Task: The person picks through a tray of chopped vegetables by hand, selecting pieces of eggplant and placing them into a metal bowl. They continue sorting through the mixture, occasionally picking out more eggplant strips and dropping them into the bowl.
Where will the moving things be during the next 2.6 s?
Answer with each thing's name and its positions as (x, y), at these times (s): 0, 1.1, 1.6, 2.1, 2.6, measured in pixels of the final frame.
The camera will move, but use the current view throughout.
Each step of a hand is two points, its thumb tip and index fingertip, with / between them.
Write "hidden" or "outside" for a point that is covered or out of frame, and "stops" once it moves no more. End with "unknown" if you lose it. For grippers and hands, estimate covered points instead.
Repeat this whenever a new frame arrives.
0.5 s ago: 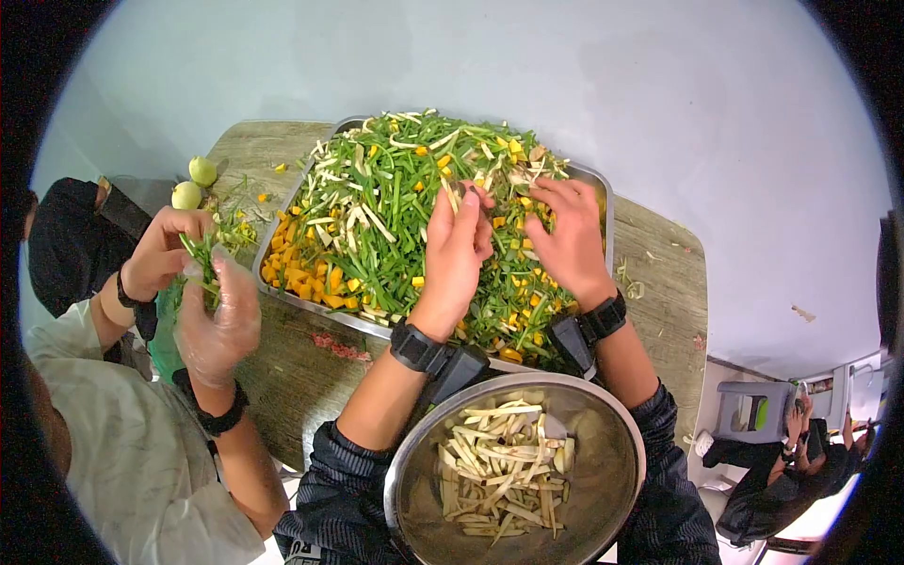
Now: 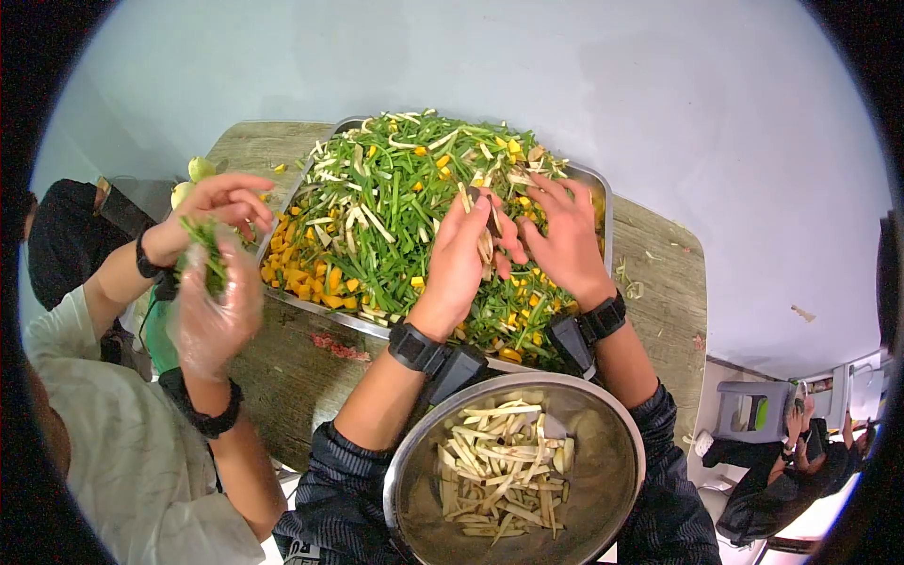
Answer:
small bunch of eggplant strips: (468, 202) (472, 202) (464, 207) (490, 214) (498, 214)
long pale eggplant strip: (524, 179) (534, 177) (551, 208) (515, 274) (516, 250)
left hand: (479, 195)/(500, 203) (488, 200)/(498, 214) (491, 196)/(494, 214) (506, 207)/(506, 222) (515, 214)/(519, 224)
right hand: (525, 223)/(535, 195) (566, 191)/(564, 182) (591, 186)/(598, 178) (519, 229)/(522, 215) (519, 225)/(531, 201)

